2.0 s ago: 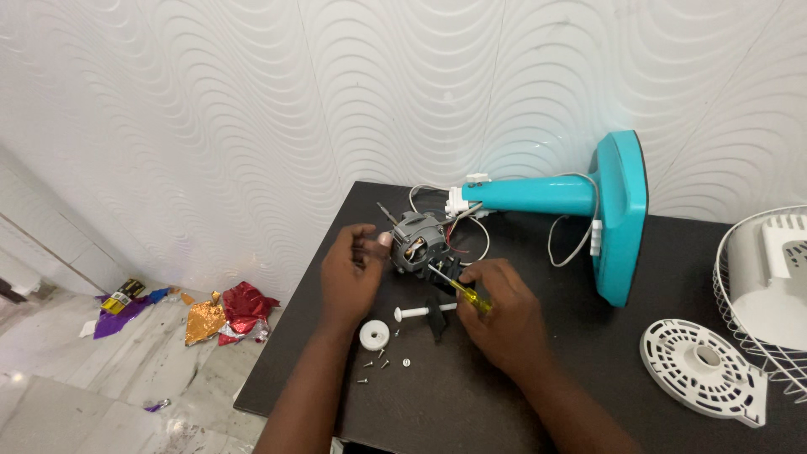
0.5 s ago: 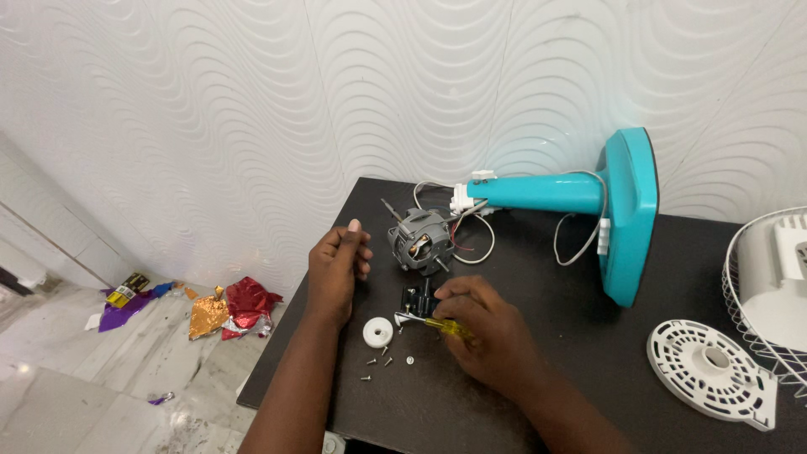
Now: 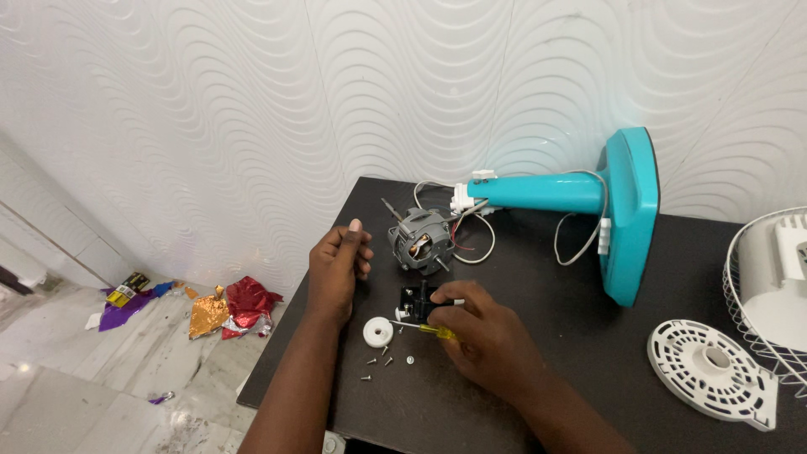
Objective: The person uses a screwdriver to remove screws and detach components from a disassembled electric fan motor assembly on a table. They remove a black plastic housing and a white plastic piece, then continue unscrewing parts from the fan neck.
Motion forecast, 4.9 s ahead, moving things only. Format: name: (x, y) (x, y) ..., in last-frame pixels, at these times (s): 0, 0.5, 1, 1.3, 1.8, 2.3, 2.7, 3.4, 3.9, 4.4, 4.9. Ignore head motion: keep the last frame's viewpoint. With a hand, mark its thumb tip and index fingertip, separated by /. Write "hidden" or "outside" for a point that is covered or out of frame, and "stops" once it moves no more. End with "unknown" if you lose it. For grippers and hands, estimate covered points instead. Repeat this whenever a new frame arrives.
yellow-handled screwdriver: (431, 329) (428, 334) (426, 334) (419, 345) (420, 337) (418, 335) (419, 332) (423, 326) stops
black plastic gearbox housing: (420, 300) (418, 301) (417, 301) (414, 302) (416, 298) (420, 297) (424, 293) (428, 287) stops
left hand: (357, 223)/(369, 242) (356, 224)/(368, 242) (357, 224)/(368, 242) (356, 223)/(368, 241) (391, 249)/(395, 265) (406, 270)/(396, 281) (409, 290)/(407, 277) (409, 298)/(415, 279) stops
right hand: (439, 337)/(434, 320) (436, 338)/(431, 323) (442, 338)/(427, 318) (431, 336)/(411, 316) (440, 334)/(417, 312) (439, 334)/(418, 311) (443, 334)/(419, 311) (441, 323)/(426, 305) stops

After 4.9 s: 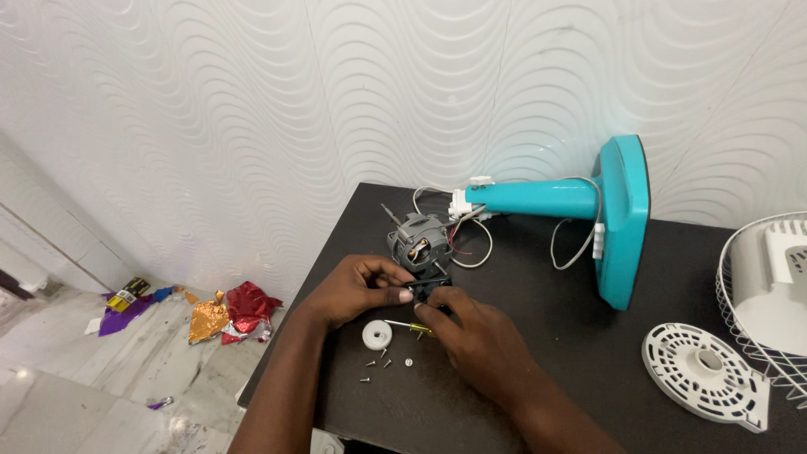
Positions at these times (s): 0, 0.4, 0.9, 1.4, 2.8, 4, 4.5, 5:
yellow-handled screwdriver: (420, 328) (418, 332) (418, 332) (431, 317) (482, 281) (523, 267) (502, 277) (490, 283)
black plastic gearbox housing: (427, 290) (426, 292) (426, 297) (422, 306) (468, 275) (484, 280) (466, 289) (458, 299)
white plastic pin with black cover plate: hidden hidden hidden hidden (444, 300) (445, 297) (441, 300) (408, 310)
left hand: (407, 297)/(411, 283) (402, 277)/(404, 277) (404, 291)/(408, 282) (401, 296)/(405, 287) (397, 261)/(400, 269) (414, 297)/(414, 282) (412, 295)/(415, 280) (412, 283)/(413, 278)
right hand: (440, 327)/(423, 308) (439, 333)/(421, 312) (434, 331)/(419, 310) (425, 331)/(428, 291) (469, 286)/(487, 259) (490, 276)/(506, 262) (480, 282)/(486, 274) (470, 290)/(478, 281)

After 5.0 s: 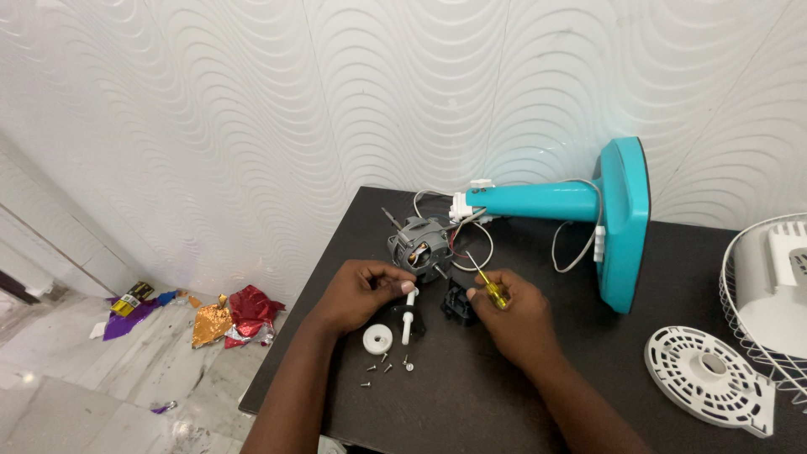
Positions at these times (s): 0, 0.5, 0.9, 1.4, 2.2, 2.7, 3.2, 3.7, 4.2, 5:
yellow-handled screwdriver: (490, 286) (488, 289) (486, 289) (480, 292) (470, 294) (463, 295) (462, 296) (475, 290) (476, 286) (476, 281)
black plastic gearbox housing: (459, 303) (456, 302) (455, 303) (452, 301) (442, 294) (430, 292) (421, 292) (344, 291) (338, 290) hidden
white plastic pin with black cover plate: (409, 315) (367, 277) (355, 275) (370, 271) stops
left hand: (412, 287)/(413, 282) (361, 250)/(361, 242) (349, 246)/(347, 237) (359, 243)/(357, 235) (381, 268)/(380, 254) (415, 286)/(410, 270) (416, 292)/(403, 274) (341, 278)/(336, 267) (333, 279)/(333, 270) (331, 261)/(323, 250)
right hand: (470, 294)/(479, 285) (470, 295)/(478, 285) (468, 293)/(476, 283) (454, 313)/(470, 284) (448, 311)/(460, 287) (440, 315)/(450, 288) (444, 304)/(445, 288) (458, 285)/(459, 288) (464, 284)/(468, 285) (473, 285)/(471, 280)

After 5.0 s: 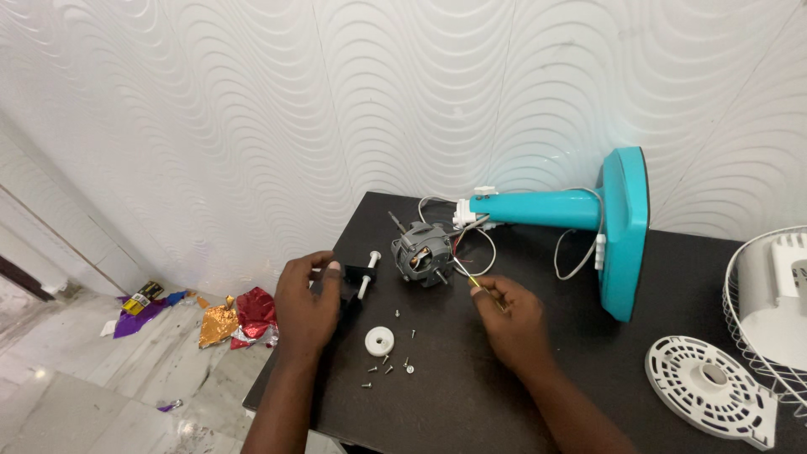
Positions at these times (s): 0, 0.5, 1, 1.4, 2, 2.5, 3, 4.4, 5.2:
yellow-handled screwdriver: (479, 288) (481, 290) (485, 288) (486, 286) (555, 267) (565, 264) (581, 263) (581, 270) (571, 281)
grey metal fan motor: (422, 252) (426, 253) (422, 254) (418, 251) (415, 236) (419, 225) stops
teal fan stand with base: (583, 216) (583, 216) (583, 216) (583, 216) (583, 216) (583, 216) (593, 218) (604, 225) (605, 211)
white plastic wing knob: (484, 190) (484, 190) (484, 190) (484, 190) (484, 190) (484, 190) (488, 195) (492, 213) (491, 210)
left hand: (335, 264)/(329, 254) (438, 282)/(410, 223) (412, 274)/(406, 222) (403, 268)/(401, 221) (399, 258)/(387, 215) (489, 280)/(494, 255) (467, 274)/(459, 245) (473, 247)/(469, 236) (471, 265)/(471, 229)
right hand: (477, 292)/(475, 286) (485, 296)/(478, 288) (486, 293)/(480, 284) (488, 292)/(483, 284) (532, 263)/(537, 291) (546, 259)/(547, 290) (569, 255)/(562, 250) (561, 269)/(554, 255) (575, 251)/(567, 229)

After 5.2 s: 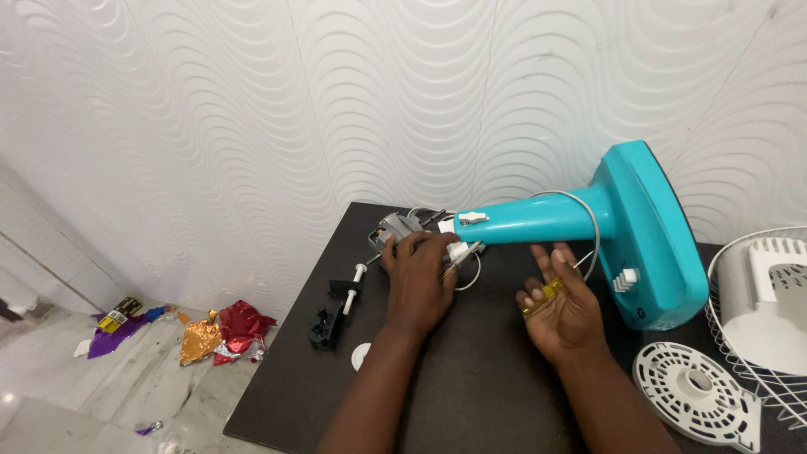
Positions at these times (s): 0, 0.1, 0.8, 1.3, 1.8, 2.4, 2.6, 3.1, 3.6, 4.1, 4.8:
teal fan stand with base: (585, 217) (584, 214) (576, 234) (583, 234) (579, 234) stops
white plastic wing knob: (473, 217) (472, 219) (456, 241) (467, 252) (460, 259) stops
left hand: (455, 272)/(454, 236) (456, 271)/(447, 222) (477, 269)/(459, 251) (465, 273)/(457, 246) (465, 279)/(463, 244) (464, 272)/(453, 259) (465, 267)/(450, 274) (464, 277)/(464, 250) (465, 263)/(449, 263) (460, 279)/(462, 250) (467, 280)/(454, 249)
right hand: (558, 256)/(550, 234) (563, 253)/(550, 230) (552, 249)/(552, 249) (557, 249)/(559, 248) (555, 251)/(559, 245) (553, 254)/(555, 249) (552, 253)/(554, 248) (553, 254)/(554, 250) (550, 254)/(552, 251) (550, 255)/(555, 249) (553, 255)/(557, 246)

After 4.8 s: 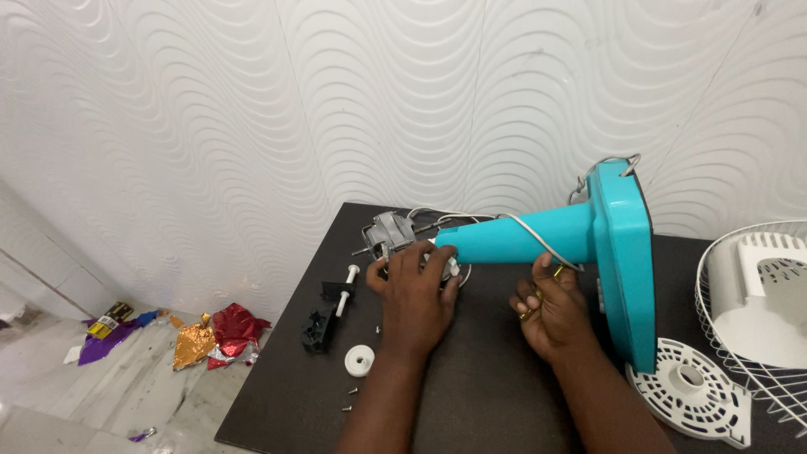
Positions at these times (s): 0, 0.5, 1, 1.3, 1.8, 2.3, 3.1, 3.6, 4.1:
yellow-handled screwdriver: (549, 282) (549, 283) (548, 282) (547, 282) (544, 280) (545, 280) (548, 284) (550, 289) (551, 299)
teal fan stand with base: (566, 238) (565, 238) (566, 238) (564, 237) (563, 236) (564, 236) (579, 228) (587, 238) (586, 259)
white plastic wing knob: (451, 266) (451, 267) (445, 268) (440, 253) (382, 286) (376, 305) stops
left hand: (460, 281)/(447, 251) (461, 282)/(446, 248) (456, 270)/(436, 271) (446, 258)/(431, 248) (386, 299)/(388, 286) (360, 298)/(365, 297) (456, 272)/(440, 230) (456, 276)/(448, 247) (460, 281)/(452, 251)
right hand: (545, 255)/(549, 247) (543, 254)/(546, 247) (542, 255)/(547, 249) (542, 254)/(547, 247) (539, 254)/(547, 250) (539, 254)/(546, 248) (560, 250)/(555, 245) (571, 251)/(553, 252) (562, 251)/(553, 259)

